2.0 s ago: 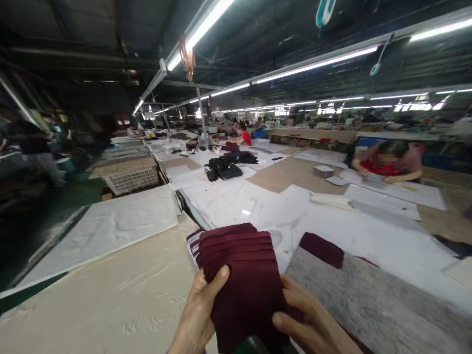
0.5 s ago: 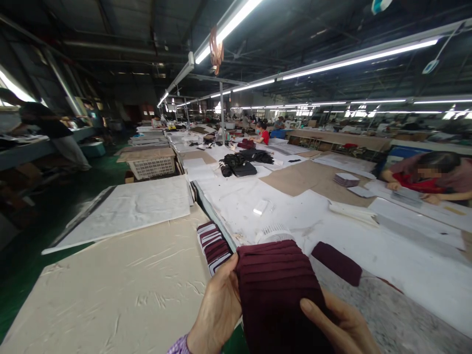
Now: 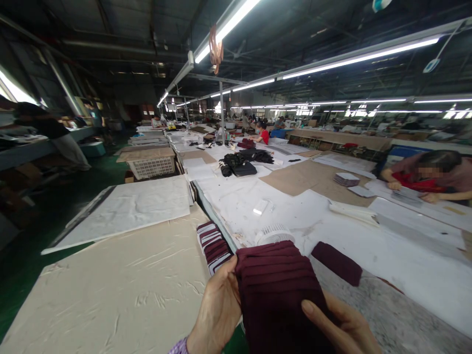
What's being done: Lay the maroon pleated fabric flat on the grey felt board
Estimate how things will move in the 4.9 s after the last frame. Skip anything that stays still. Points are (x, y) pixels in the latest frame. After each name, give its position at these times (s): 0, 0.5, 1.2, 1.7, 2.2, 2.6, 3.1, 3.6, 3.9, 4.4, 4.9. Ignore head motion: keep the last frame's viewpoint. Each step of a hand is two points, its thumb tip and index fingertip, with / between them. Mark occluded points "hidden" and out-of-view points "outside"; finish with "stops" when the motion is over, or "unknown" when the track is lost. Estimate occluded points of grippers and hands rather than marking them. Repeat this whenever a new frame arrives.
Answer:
fanned stack of maroon fabric pieces: (280, 297) (276, 298) (273, 295) (271, 291) (271, 306) (274, 304) (278, 302) (276, 302) (274, 300) (274, 297) (280, 309)
left hand: (239, 254)/(253, 250) (239, 253)/(256, 249) (231, 257)/(250, 247) (262, 283)/(261, 268) (260, 300)/(260, 283) (265, 296)/(263, 283) (238, 261)/(253, 252) (239, 259)/(253, 251) (242, 279)/(254, 259) (267, 295)/(266, 272) (278, 311)/(284, 285)

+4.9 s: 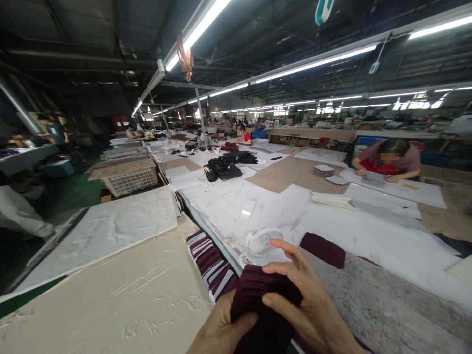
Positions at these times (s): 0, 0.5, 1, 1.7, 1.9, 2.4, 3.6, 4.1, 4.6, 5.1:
fanned stack of maroon fabric pieces: (265, 309) (249, 300) (253, 298) (263, 303) (263, 304) (263, 304) (224, 300) (230, 296) (329, 314) outside
left hand: (262, 311)/(269, 283) (239, 293)/(238, 279) (242, 287)/(236, 268) (226, 270)/(240, 257) (225, 263)/(244, 257) (215, 264)/(240, 256) (190, 253)/(214, 246) (224, 288)/(225, 260) unknown
right hand: (265, 292)/(264, 274) (273, 307)/(260, 296) unknown

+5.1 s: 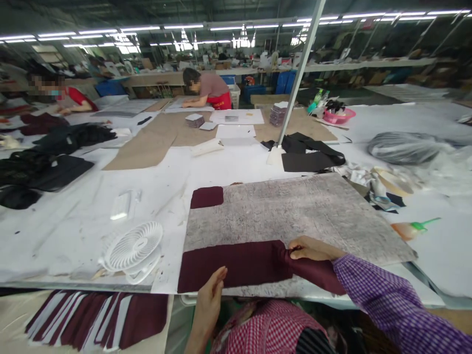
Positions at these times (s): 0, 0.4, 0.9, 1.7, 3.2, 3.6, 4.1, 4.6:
fanned stack of maroon fabric pieces: (308, 268) (292, 261) (288, 260) (288, 260) (291, 259) stops
left hand: (224, 279)/(225, 267) (227, 281)/(229, 271) (250, 281)/(262, 271) (251, 284)/(262, 267) (254, 281)/(267, 271) (261, 275)/(267, 271) stops
right hand: (288, 256)/(296, 260) (278, 247)/(279, 247) (276, 245)/(277, 244) (276, 245)/(276, 242) (286, 242)/(285, 239) stops

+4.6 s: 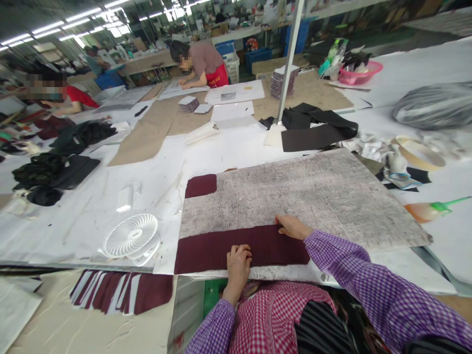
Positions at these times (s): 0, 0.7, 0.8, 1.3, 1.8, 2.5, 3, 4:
left hand: (250, 258)/(251, 257) (250, 257)/(251, 257) (252, 256)/(252, 257) (251, 255)/(257, 242) (258, 250)/(263, 242) (262, 254)/(270, 241) (263, 253)/(271, 245) (271, 250)/(270, 245)
right hand: (277, 229)/(277, 224) (276, 230)/(275, 224) (276, 230)/(275, 224) (275, 230)/(276, 225) (276, 230)/(275, 225) (293, 228)/(294, 224) stops

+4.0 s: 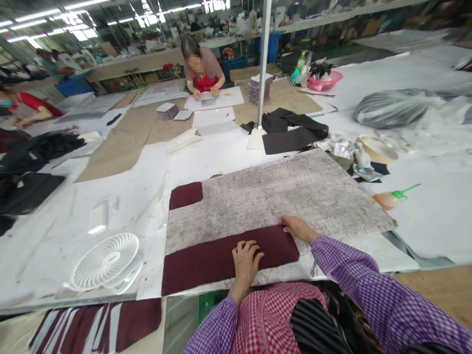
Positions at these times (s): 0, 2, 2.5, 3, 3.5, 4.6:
fanned stack of maroon fabric pieces: (274, 246) (263, 248) stops
right hand: (280, 227)/(281, 224) (267, 239)/(271, 224) (259, 243)/(263, 227) (203, 264)/(204, 244) (187, 270)/(196, 250) unknown

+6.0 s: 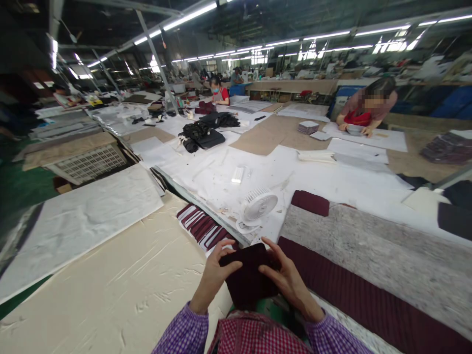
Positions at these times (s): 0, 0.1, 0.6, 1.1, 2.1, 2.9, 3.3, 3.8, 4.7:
squared stack of maroon fabric pieces: (249, 274) (249, 269) (254, 263) (261, 266) (299, 253) (360, 279) (391, 270) (425, 288) (348, 266)
left hand: (239, 264)/(237, 248) (238, 263)/(237, 246) (244, 269)/(244, 255) (243, 266)/(247, 254) unknown
right hand: (259, 265)/(260, 240) (261, 260)/(266, 236) (262, 264)/(262, 251) (277, 265)/(266, 262) (333, 268)/(327, 257) (429, 257)/(398, 242) outside/(421, 238) outside/(437, 244) (368, 236)/(342, 228)

